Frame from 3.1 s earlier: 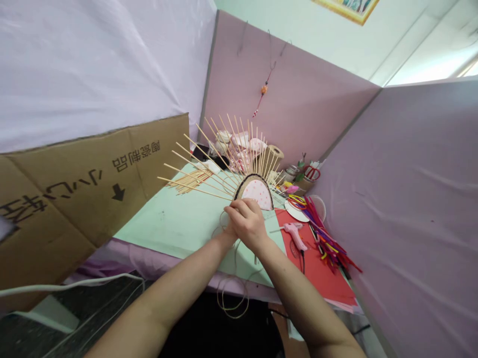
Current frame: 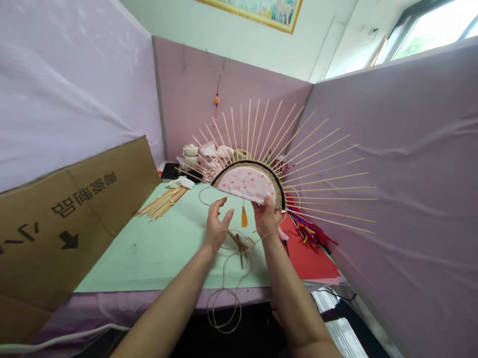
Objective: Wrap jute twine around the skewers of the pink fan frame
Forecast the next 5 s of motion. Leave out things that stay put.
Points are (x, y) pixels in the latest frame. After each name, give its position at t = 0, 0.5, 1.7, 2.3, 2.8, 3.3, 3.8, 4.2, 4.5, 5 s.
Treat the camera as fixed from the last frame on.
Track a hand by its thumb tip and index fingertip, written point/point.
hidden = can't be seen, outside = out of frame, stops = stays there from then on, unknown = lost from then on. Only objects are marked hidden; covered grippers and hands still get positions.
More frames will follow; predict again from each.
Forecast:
pink fan frame with skewers: (249, 181) (230, 194) stops
pink hot glue gun: (283, 235) (283, 235) (279, 220) (290, 229) (285, 231) stops
length of jute twine: (226, 273) (226, 276) (234, 273) stops
right hand: (284, 193)/(286, 183) (264, 208)/(260, 202) (294, 222)/(297, 226) (306, 236)/(291, 237) (298, 239)/(286, 237) stops

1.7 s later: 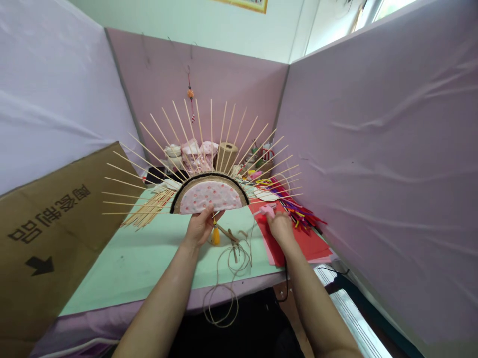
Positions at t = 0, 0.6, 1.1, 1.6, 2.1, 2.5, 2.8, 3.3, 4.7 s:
pink hot glue gun: (269, 212) (275, 220) (272, 222) (271, 222) (271, 222) (272, 222) (272, 222) (272, 222) (278, 217)
right hand: (284, 211)/(288, 215) (293, 225)/(280, 227) (286, 229)/(276, 227) (285, 228)/(275, 228) (285, 228)/(275, 227) (285, 228)/(276, 226) (285, 227)/(276, 226) (285, 228)/(277, 226) (289, 222)/(286, 219)

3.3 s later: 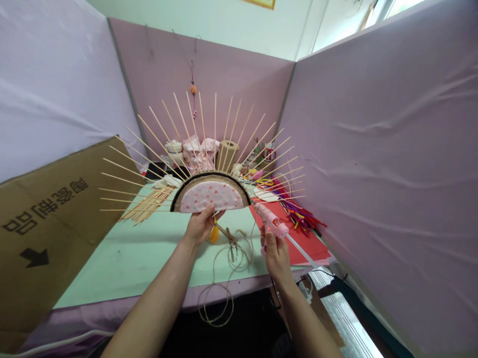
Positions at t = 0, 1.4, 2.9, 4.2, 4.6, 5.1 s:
pink fan frame with skewers: (211, 192) (206, 193) (208, 194) (203, 202) stops
right hand: (284, 228)/(276, 226) (288, 223)/(285, 220) (250, 171)/(253, 176) (259, 184)/(258, 183) (264, 192)/(260, 193) (264, 195)/(262, 191)

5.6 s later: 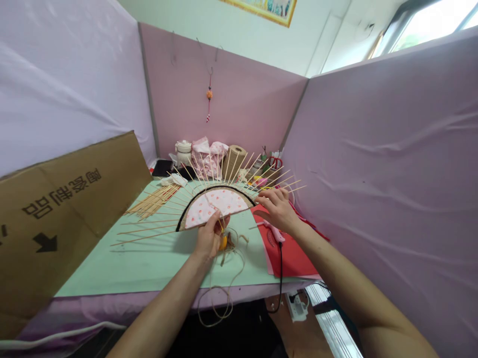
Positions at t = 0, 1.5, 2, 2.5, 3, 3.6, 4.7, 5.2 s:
pink hot glue gun: (276, 232) (276, 232) hidden hidden hidden hidden (272, 226) (272, 220)
right hand: (271, 207)/(270, 198) (300, 199)/(301, 174) (278, 202)/(273, 200) (271, 199)/(272, 202) (272, 199)/(274, 200) (276, 202)/(280, 196) (292, 216)/(297, 210) (288, 222)/(291, 221)

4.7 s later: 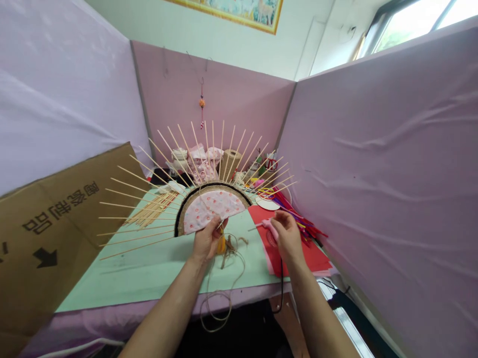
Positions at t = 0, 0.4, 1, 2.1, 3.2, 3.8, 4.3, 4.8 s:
pink hot glue gun: (270, 228) (270, 222) (285, 219) hidden (289, 235) stops
right hand: (288, 216)/(293, 210) (287, 223)/(289, 222) (298, 219)/(301, 221) unknown

